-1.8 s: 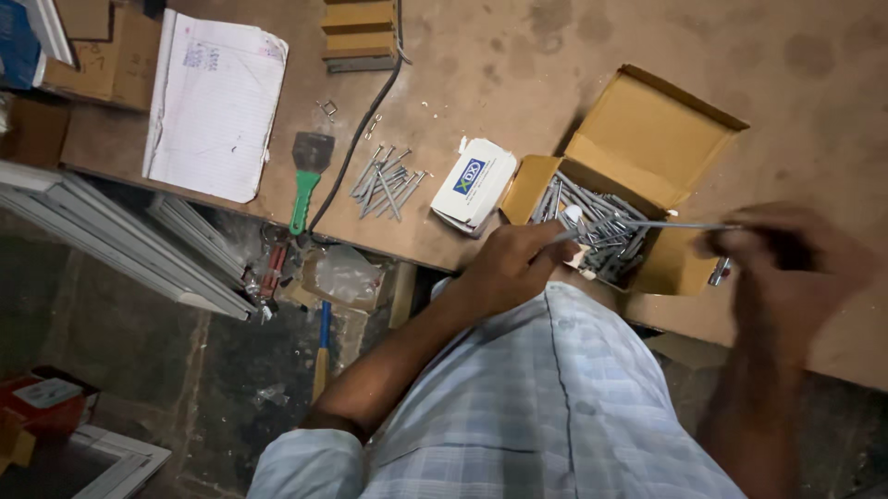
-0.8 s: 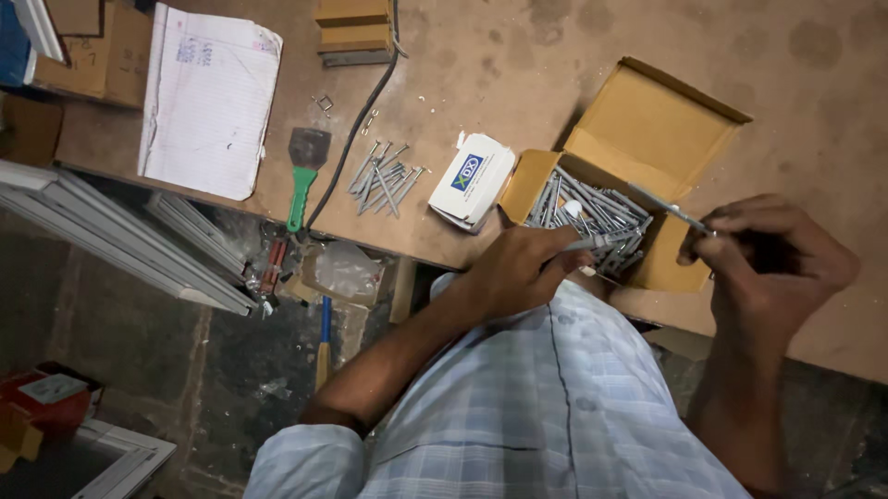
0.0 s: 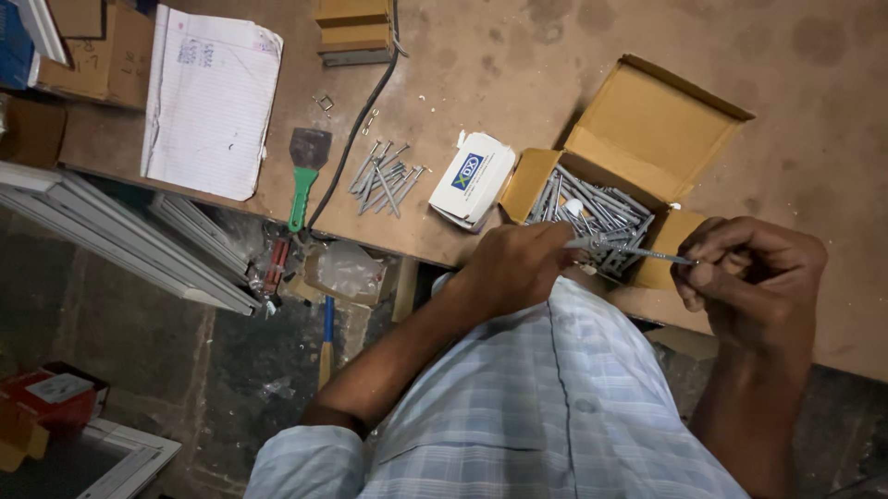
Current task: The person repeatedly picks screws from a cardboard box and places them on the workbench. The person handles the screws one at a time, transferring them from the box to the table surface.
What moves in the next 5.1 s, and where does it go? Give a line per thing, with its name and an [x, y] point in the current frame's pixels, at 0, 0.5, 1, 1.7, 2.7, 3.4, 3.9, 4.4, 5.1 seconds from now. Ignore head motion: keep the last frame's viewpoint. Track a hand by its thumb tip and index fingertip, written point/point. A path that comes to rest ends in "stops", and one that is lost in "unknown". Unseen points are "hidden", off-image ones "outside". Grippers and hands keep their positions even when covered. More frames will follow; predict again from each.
long silver screw: [652, 255] [631, 252] [599, 253] [598, 264] [398, 176] hidden hidden hidden hidden
grey plastic wall plug: [584, 245] [580, 246] [582, 252] [585, 263] [396, 182] hidden hidden hidden hidden
left hand: [574, 255]/[563, 246] [573, 258]/[561, 249] [577, 265]/[555, 260] [575, 273]/[563, 266] [404, 183]/[394, 184] [392, 194]/[361, 172] [388, 196]/[376, 180] [391, 194]/[367, 159] [404, 182]/[366, 145]
right hand: [695, 267]/[699, 264] [662, 259]/[669, 250] [630, 258]/[634, 247] [626, 264]/[626, 272] [723, 212]/[713, 220] [650, 206]/[659, 208] [631, 215]/[642, 210] [616, 217]/[625, 203] [592, 241]/[588, 233]

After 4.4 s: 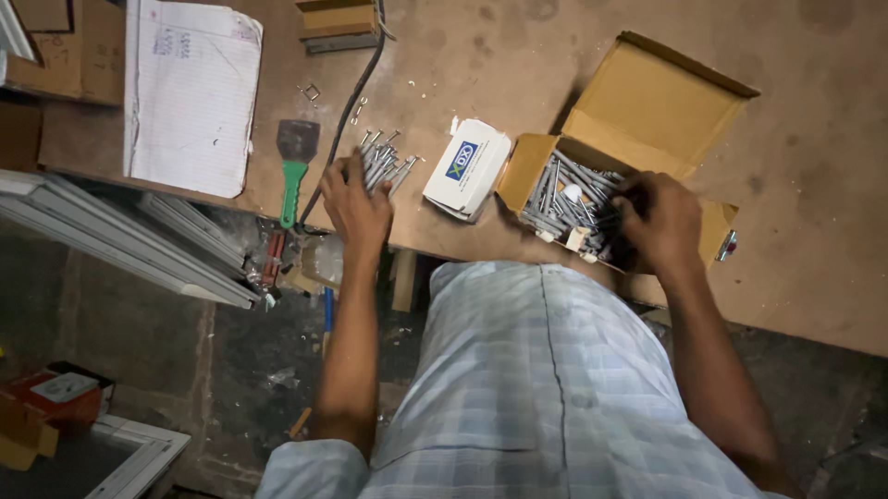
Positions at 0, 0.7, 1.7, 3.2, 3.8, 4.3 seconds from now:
screw with grey plug: hidden hidden hidden [571, 199] [573, 208] [555, 215]
left hand: [384, 186]/[358, 150] [397, 173]/[355, 137] [557, 237]/[558, 227] [581, 205]/[579, 189] [582, 211]/[582, 199] [580, 218]/[580, 208]
right hand: [618, 202]/[626, 188] [593, 227]/[588, 219] [591, 240]/[596, 216] [636, 217]/[611, 187] [628, 227]/[608, 197] [601, 235]/[640, 146]

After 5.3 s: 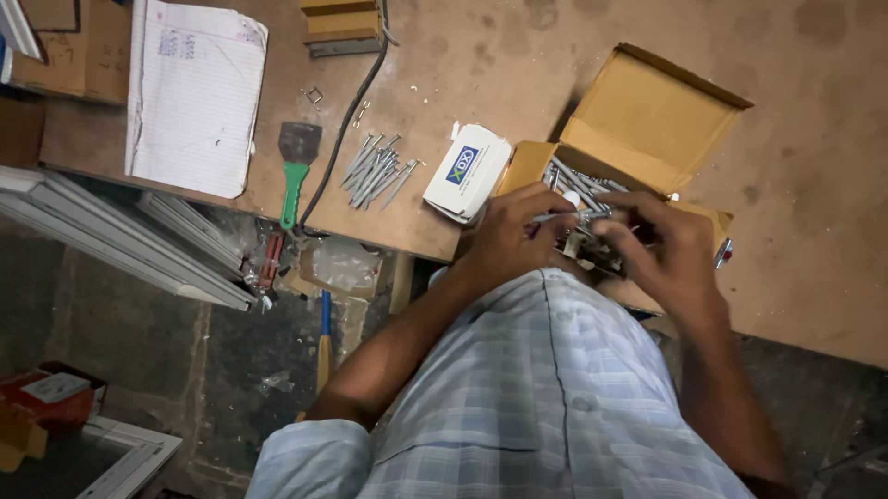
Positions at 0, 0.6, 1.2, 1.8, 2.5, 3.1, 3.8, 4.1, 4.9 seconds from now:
screw with grey plug: [572, 216] [582, 231] [571, 244] [404, 177] [395, 182] hidden hidden hidden hidden
screw with grey plug: hidden hidden hidden hidden hidden hidden [575, 203] [566, 220] [566, 257]
left hand: [568, 221]/[566, 213] [553, 228]/[567, 222] [538, 242]/[551, 241] [397, 191]/[397, 187] [395, 194]/[385, 180] [384, 179]/[371, 164] [557, 202]/[555, 174] [564, 198]/[569, 195] [515, 182]/[521, 180]
right hand: [604, 225]/[604, 201] [604, 231]/[607, 248] [592, 235]/[591, 260] [573, 229]/[575, 213] [565, 236]/[573, 215] [560, 233]/[567, 205] [581, 220]/[583, 209] [569, 224]/[570, 215] [564, 287]/[552, 246]

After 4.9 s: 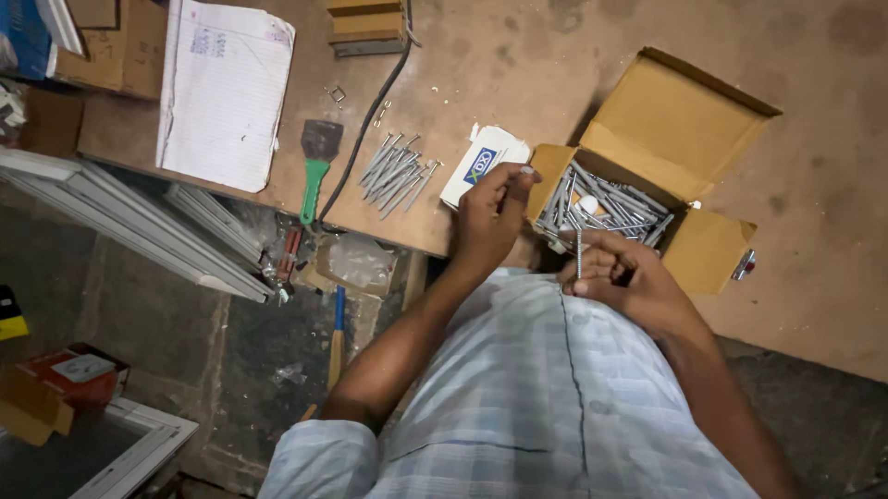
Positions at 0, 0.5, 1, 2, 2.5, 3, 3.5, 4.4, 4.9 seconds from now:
screw with grey plug: [579, 255] [600, 223] [585, 233] [578, 247] [576, 252] [579, 259] [470, 220] hidden hidden
left hand: [529, 178]/[535, 176] [558, 217]/[570, 210] [562, 232]/[576, 230] [572, 249]/[568, 246] [562, 254]/[562, 255] [564, 263]/[561, 264] [461, 213]/[473, 206] [423, 192]/[419, 188] [417, 185]/[413, 179]
right hand: [575, 286]/[565, 244] [629, 235]/[606, 200] [620, 262]/[587, 208] [602, 248]/[585, 218] [595, 259]/[599, 255] [597, 248]/[605, 275] [585, 197]/[594, 179] [561, 192]/[564, 182] [559, 214]/[568, 198]

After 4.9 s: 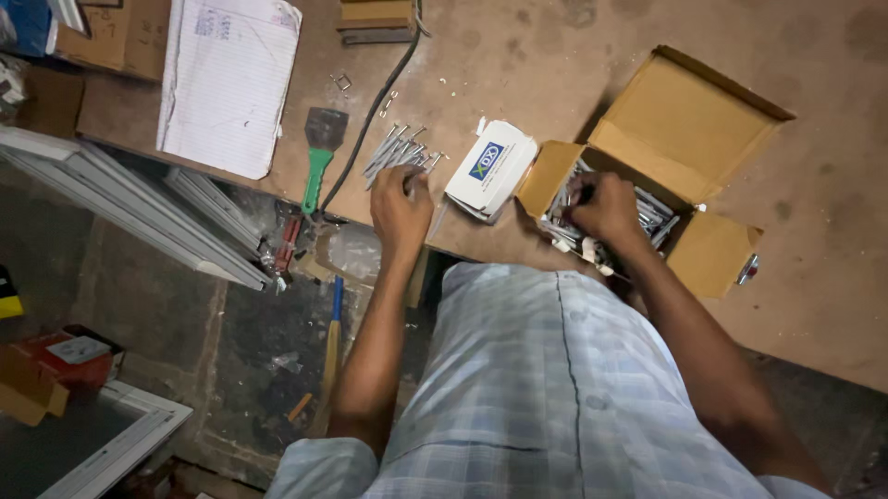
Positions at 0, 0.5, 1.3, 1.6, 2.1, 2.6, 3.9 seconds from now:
screw with grey plug: hidden [625, 197] [607, 196] [582, 194] [411, 176] [408, 188] [439, 187]
left hand: [422, 177]/[418, 170] [497, 181]/[499, 165] [605, 202]/[595, 185] [563, 183]/[571, 179] [384, 188]/[386, 187] [397, 200]/[402, 196] [557, 205]/[565, 192]
right hand: [566, 210]/[574, 194] [605, 209]/[608, 201] [602, 209]/[605, 195] [622, 197]/[615, 186] [607, 193]/[599, 180] [577, 199]/[587, 193] [641, 191]/[633, 184]

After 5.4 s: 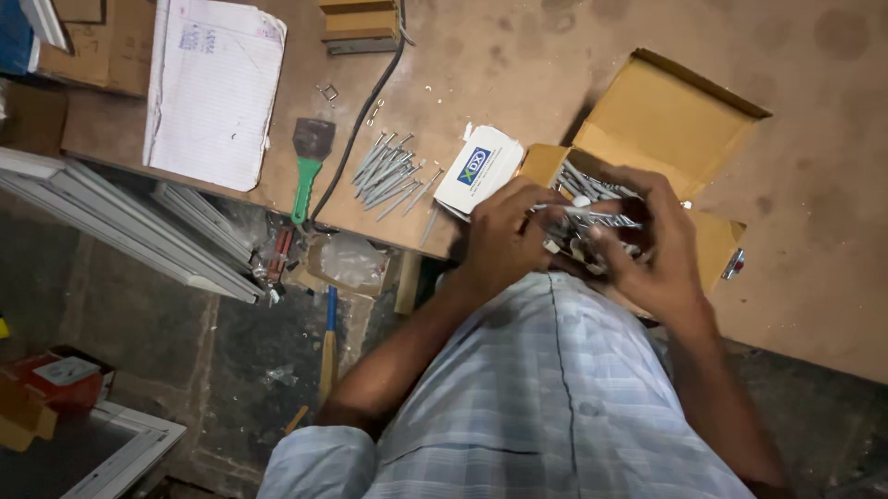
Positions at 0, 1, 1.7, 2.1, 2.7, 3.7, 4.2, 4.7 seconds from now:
screw with grey plug: [583, 213] [579, 235] [408, 185] [396, 191] [401, 188] [396, 195] stops
long silver screw: hidden hidden hidden hidden hidden [582, 196] [602, 188] [611, 192]
left hand: [557, 207]/[560, 200] [554, 223]/[555, 221] [409, 185]/[408, 181] [400, 191]/[391, 184] [407, 196]/[394, 182] [570, 209]/[576, 172] [558, 197]/[551, 188] [564, 213]/[561, 200]
right hand: [592, 229]/[612, 173] [609, 228]/[619, 258] [592, 202]/[593, 196] [550, 199]/[573, 177] [559, 191]/[560, 175] [578, 209]/[588, 201] [608, 192]/[617, 173] [643, 173]/[657, 157]

